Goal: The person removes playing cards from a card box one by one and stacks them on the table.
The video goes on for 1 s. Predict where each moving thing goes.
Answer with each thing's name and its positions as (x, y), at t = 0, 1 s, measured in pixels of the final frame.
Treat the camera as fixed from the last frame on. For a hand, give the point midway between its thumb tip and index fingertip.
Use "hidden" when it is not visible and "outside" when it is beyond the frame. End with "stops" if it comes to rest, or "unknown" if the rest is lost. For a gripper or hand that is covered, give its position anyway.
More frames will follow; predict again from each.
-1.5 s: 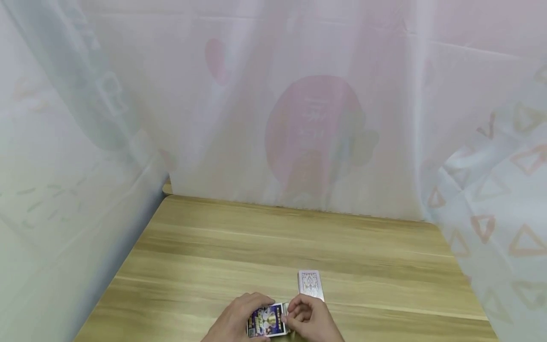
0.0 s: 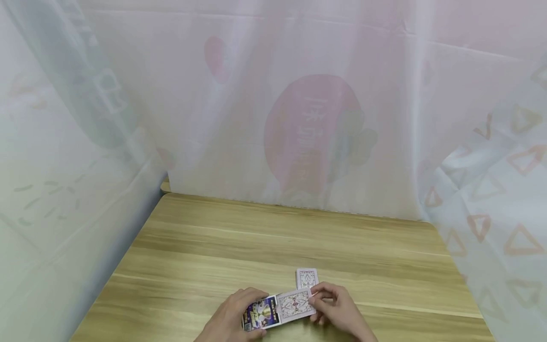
red-backed playing card: (295, 305) (309, 286)
right hand: (302, 297) (313, 275)

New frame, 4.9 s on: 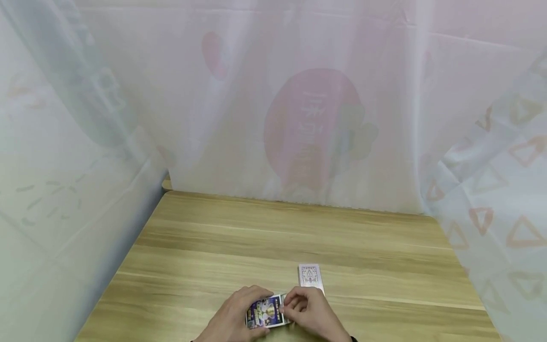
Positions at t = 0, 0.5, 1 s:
right hand: (275, 308) (278, 308) (290, 301)

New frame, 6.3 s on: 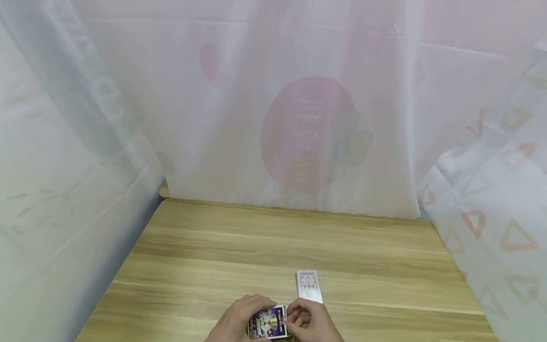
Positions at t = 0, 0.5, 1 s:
right hand: (278, 320) (281, 319) (289, 316)

